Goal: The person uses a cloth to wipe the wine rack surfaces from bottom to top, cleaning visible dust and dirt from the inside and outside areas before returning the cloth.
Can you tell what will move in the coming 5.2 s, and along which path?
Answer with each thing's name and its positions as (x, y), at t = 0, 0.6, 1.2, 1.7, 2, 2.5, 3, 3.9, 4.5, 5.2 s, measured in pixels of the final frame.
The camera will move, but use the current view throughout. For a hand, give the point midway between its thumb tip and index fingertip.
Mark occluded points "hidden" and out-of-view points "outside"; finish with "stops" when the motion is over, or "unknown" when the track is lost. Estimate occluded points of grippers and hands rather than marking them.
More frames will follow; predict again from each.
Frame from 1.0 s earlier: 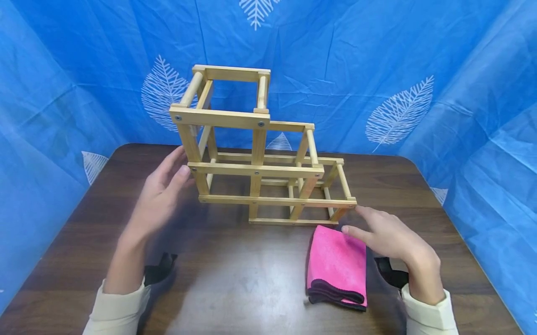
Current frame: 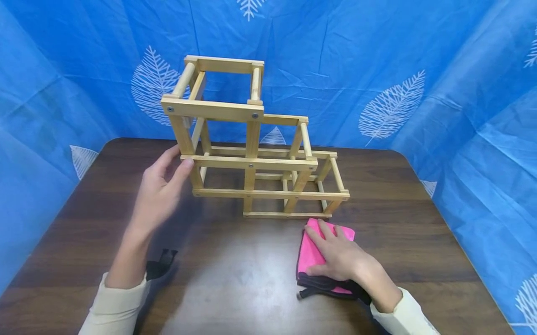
pink cloth with black trim: (326, 258) (328, 258) (319, 267) (318, 218) (338, 206) (321, 177) (306, 173) (305, 173) (308, 172) (278, 178)
right hand: (308, 250) (331, 239) (325, 245) (342, 213) (373, 203) (341, 172) (310, 175) (305, 178) (291, 185) (247, 190)

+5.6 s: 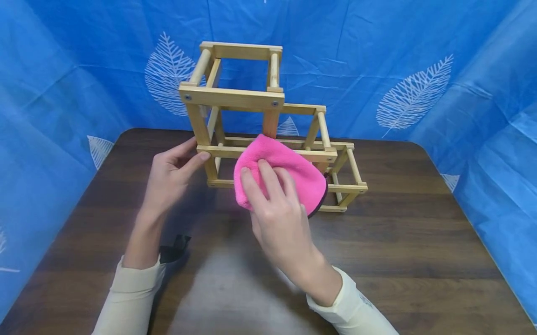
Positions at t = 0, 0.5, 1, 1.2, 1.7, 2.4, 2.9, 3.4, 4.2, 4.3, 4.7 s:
pink cloth with black trim: (280, 174) (233, 172) (235, 173) (243, 172) (270, 171) (284, 173) (379, 157) (341, 152) (339, 151) (340, 153) (326, 161)
right hand: (247, 185) (195, 188) (197, 187) (210, 184) (246, 184) (297, 175) (414, 162) (325, 164) (324, 162) (320, 164) (300, 167)

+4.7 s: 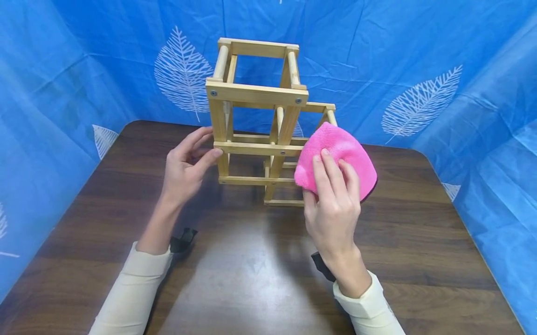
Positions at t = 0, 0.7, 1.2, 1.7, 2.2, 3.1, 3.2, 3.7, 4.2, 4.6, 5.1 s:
pink cloth with black trim: (336, 163) (286, 170) (267, 181) (274, 189) (297, 193) (337, 194) (338, 195) (348, 199) (376, 197) (372, 193) (365, 193)
right hand: (309, 168) (251, 184) (236, 193) (242, 198) (268, 201) (312, 200) (314, 200) (326, 202) (357, 197) (366, 195) (362, 192)

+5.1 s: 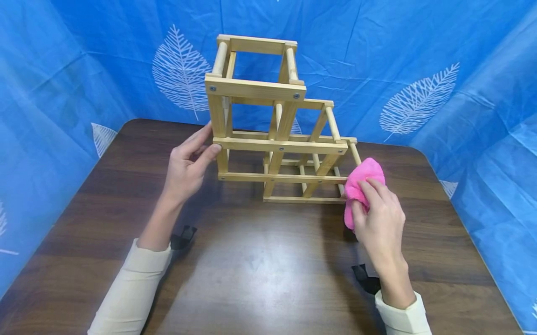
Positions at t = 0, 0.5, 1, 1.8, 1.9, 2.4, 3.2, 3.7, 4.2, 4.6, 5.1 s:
pink cloth with black trim: (363, 190) (358, 175) (347, 174) (341, 188) (341, 188) (340, 190) (312, 206) (293, 208) (288, 208) (293, 211) (304, 211)
right hand: (360, 189) (364, 169) (348, 168) (335, 183) (334, 186) (332, 191) (304, 205) (279, 203) (266, 204) (267, 211) (279, 209)

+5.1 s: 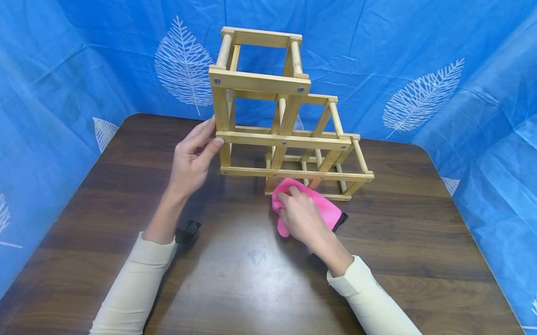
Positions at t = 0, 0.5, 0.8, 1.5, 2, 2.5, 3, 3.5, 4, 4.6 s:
pink cloth with black trim: (306, 207) (318, 210) (326, 212) (354, 212) (350, 213) (333, 209) (333, 215) (355, 221) (374, 222) (370, 191)
right hand: (281, 205) (299, 212) (305, 214) (332, 209) (329, 203) (334, 188) (320, 196) (345, 204) (375, 202) (380, 176)

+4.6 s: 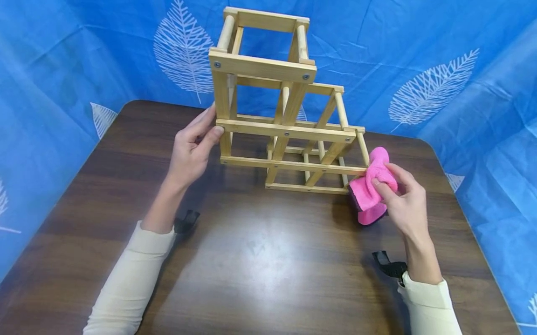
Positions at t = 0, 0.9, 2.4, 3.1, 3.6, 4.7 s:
pink cloth with black trim: (373, 186) (365, 195) (385, 181) (375, 193) (372, 204) (331, 239)
wooden wine rack: (288, 119) (288, 119) (287, 120) (281, 115) (276, 113) (271, 114)
left hand: (219, 116) (219, 115) (221, 115) (221, 110) (271, 146) (276, 164)
right hand: (384, 172) (372, 176) (396, 168) (378, 184) (372, 197) (328, 237)

